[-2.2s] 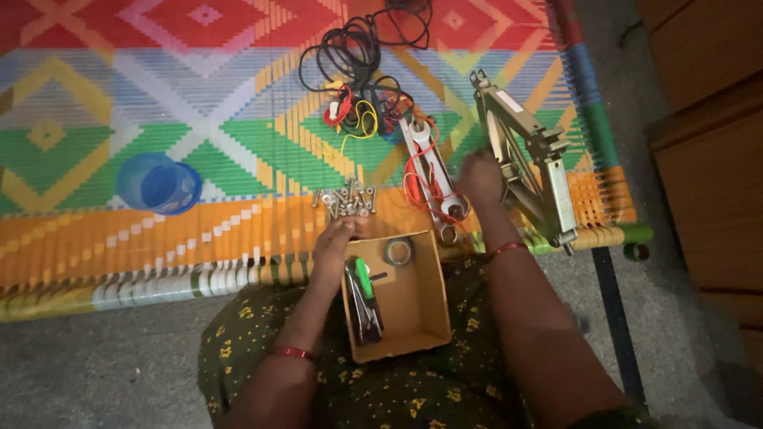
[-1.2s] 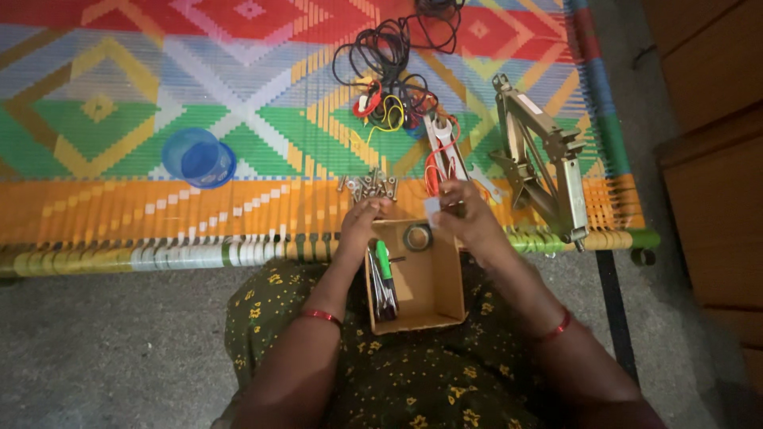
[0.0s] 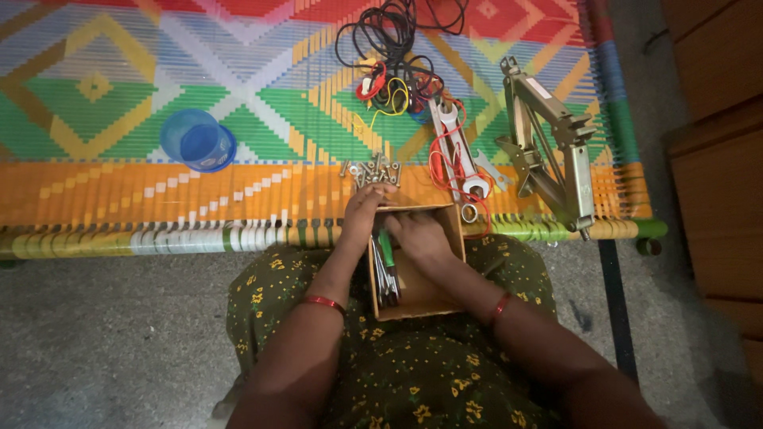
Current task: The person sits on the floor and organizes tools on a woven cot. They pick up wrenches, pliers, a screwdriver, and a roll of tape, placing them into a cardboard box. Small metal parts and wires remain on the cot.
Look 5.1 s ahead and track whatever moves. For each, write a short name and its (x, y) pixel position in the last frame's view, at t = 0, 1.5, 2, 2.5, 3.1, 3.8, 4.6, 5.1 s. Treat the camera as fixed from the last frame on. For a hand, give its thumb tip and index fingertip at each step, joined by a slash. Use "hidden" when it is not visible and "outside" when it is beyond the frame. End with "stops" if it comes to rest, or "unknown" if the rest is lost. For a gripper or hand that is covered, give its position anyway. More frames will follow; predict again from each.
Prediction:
right hand: (402, 233)/(395, 223) (418, 236)/(418, 235) (416, 239)/(395, 229) (442, 140)/(436, 132) (393, 129)/(382, 123) (411, 117)/(402, 98) (420, 73)/(421, 53) (406, 125)/(409, 117)

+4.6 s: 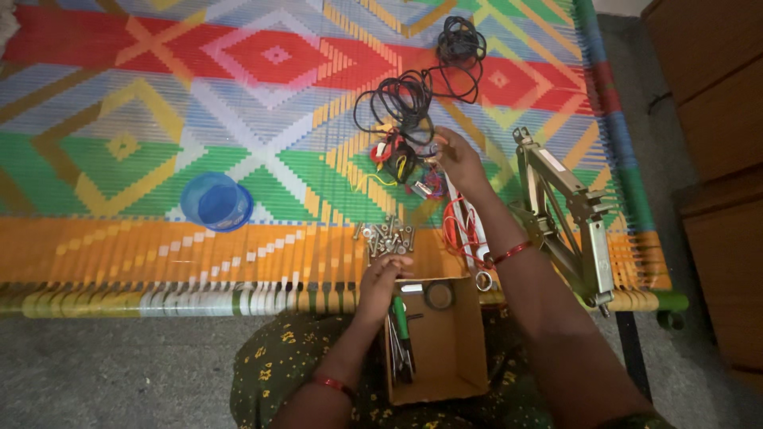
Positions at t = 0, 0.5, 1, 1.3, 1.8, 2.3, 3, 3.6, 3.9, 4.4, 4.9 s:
chrome socket: (422, 188) (416, 190) (430, 251) (415, 309) hidden hidden (413, 300) stops
thin white wire: hidden hidden hidden hidden hidden hidden hidden hidden (510, 243) (542, 190) (576, 154)
right hand: (435, 152)/(436, 132) (419, 194)/(422, 186) (434, 264)/(434, 250) (422, 317)/(419, 300) (421, 314)/(412, 302) (418, 314)/(409, 299) (426, 325)/(409, 316) (527, 226)/(521, 215) (499, 231)/(499, 227) (555, 207)/(550, 202) (529, 203)/(538, 172)

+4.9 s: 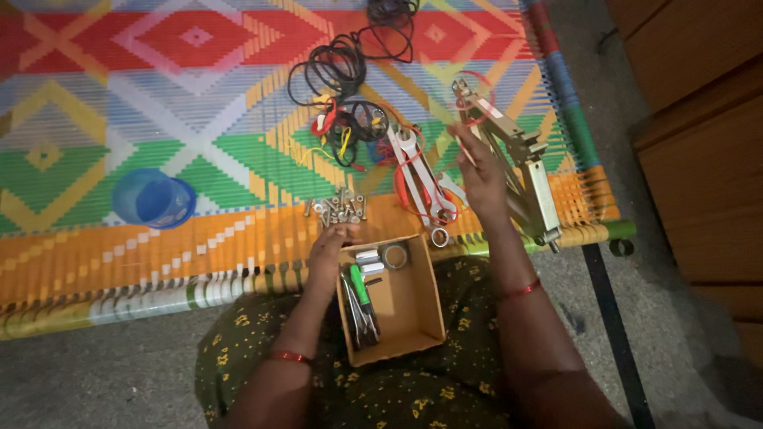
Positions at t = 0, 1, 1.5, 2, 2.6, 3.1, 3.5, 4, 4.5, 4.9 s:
large open-end wrench: (424, 178) (424, 178) (424, 178) (424, 178) (424, 178) (424, 178) (424, 178) (434, 177) (447, 191) (436, 234)
dark ring spanner: hidden hidden hidden hidden (422, 152) (437, 154) (440, 155) (445, 162) stops
thin red wire: (415, 181) (405, 162) (384, 93) (397, 115) stops
thin white wire: (467, 95) (391, 80) stops
right hand: (457, 155)/(460, 123) (412, 166)/(415, 162) (410, 94)/(418, 56) (420, 182)/(431, 173) (422, 192)/(437, 189) (439, 181)/(445, 169) (436, 184)/(442, 175) (438, 187)/(450, 182) (440, 187)/(446, 184) (433, 232)/(436, 197)

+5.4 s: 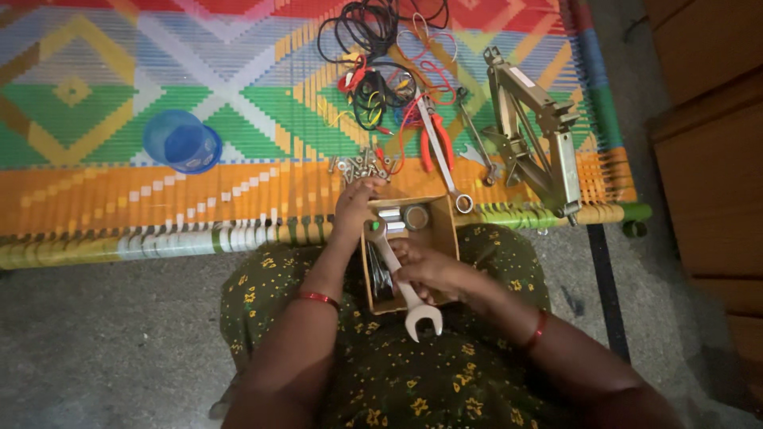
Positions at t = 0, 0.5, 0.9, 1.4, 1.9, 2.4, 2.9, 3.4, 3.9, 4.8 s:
large open-end wrench: (398, 274) (389, 266) stops
red-handled pliers: (433, 138) (433, 138) (433, 138) (433, 138) (433, 138) (433, 138) (444, 129) (446, 120) (433, 121) (433, 114)
long silver ring spanner: (438, 148) (438, 148) (438, 148) (438, 148) (438, 131) (440, 152) (441, 148) (442, 133) (434, 145) (424, 138)
right hand: (398, 279)/(389, 248) (389, 258)/(380, 238) (418, 231)/(413, 227) (447, 155)/(454, 143) (439, 158)/(449, 148) (454, 146)/(459, 147) (449, 144)/(461, 135) (451, 135)/(456, 122) (447, 143)/(448, 125) (427, 160)/(435, 166)

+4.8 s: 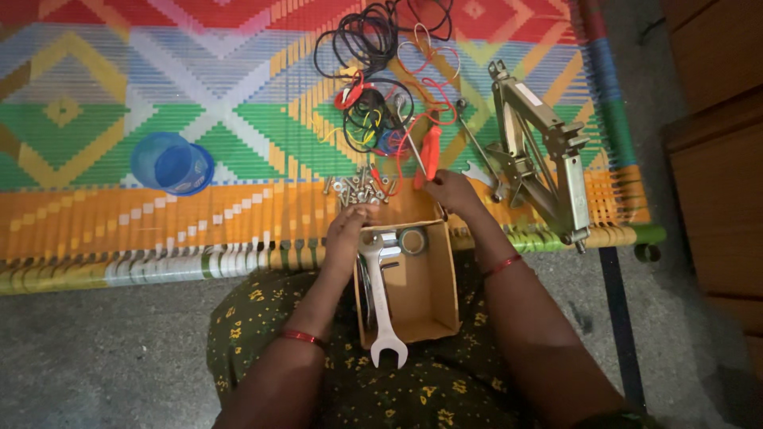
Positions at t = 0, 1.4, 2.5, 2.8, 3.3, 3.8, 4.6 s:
red-handled pliers: (429, 148) (429, 148) (438, 135) (458, 162) (451, 264) (383, 298) (377, 294)
right hand: (423, 185)/(432, 189) (435, 186)/(447, 182) (455, 145)/(455, 149) (467, 159)/(477, 160) (501, 256)/(496, 250) (386, 322)/(407, 297) (371, 349)/(388, 289)

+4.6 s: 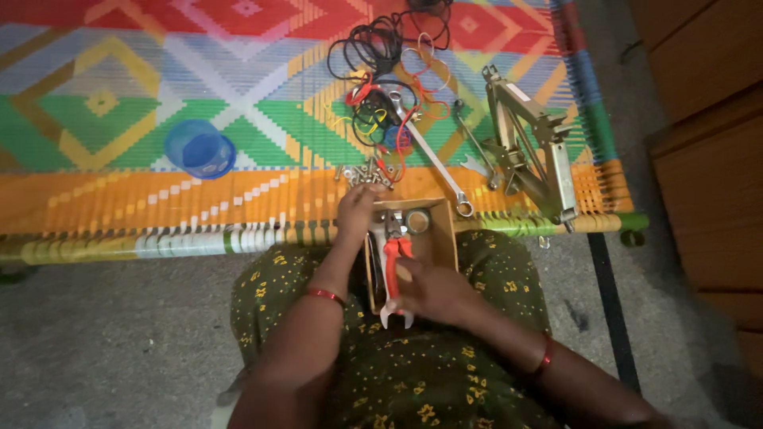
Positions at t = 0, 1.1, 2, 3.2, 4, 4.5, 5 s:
cardboard box: (411, 255) (411, 240) (412, 230) stops
red-handled pliers: (397, 253) (407, 237) stops
dark ring spanner: (476, 144) (476, 144) (476, 144) (485, 139) (395, 240) (384, 258) (372, 274)
left hand: (372, 189)/(381, 189) (383, 231)/(373, 222) (376, 227)/(363, 222) (374, 225)/(371, 220) (373, 218)/(379, 222) (375, 218)/(375, 222) (374, 218)/(371, 220)
right hand: (391, 302)/(404, 255) (452, 224)/(461, 190) (470, 171)/(474, 162) (483, 154)/(488, 145) (398, 254)/(391, 249) (385, 256)/(383, 235) (452, 210)/(467, 182)

